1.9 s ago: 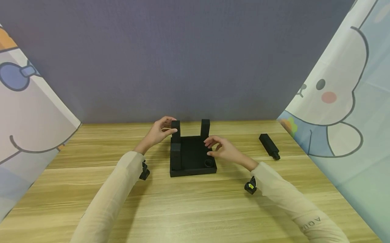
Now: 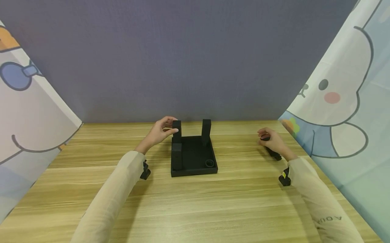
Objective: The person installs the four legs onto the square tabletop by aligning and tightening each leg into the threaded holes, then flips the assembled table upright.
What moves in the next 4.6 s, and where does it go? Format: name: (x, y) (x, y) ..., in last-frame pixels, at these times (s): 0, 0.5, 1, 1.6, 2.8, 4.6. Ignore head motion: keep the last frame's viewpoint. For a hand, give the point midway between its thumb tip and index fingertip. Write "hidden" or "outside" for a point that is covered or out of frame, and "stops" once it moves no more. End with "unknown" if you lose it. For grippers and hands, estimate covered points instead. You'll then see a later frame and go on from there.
black square table leg with threaded tip: (271, 148) (271, 148) (271, 146) (271, 146) (271, 146) (269, 139)
right hand: (261, 138) (270, 136) (270, 137) (270, 138) (271, 137) (270, 130)

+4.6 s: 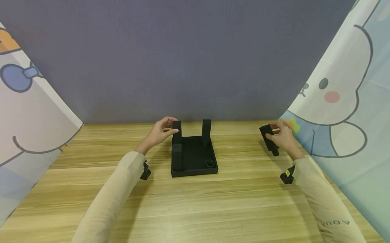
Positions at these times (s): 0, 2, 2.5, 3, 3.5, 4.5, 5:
black square table leg with threaded tip: (269, 139) (228, 143) (219, 143) (213, 148) (212, 151) stops
right hand: (271, 129) (231, 136) (222, 138) (217, 143) (214, 147) (212, 147) (210, 148)

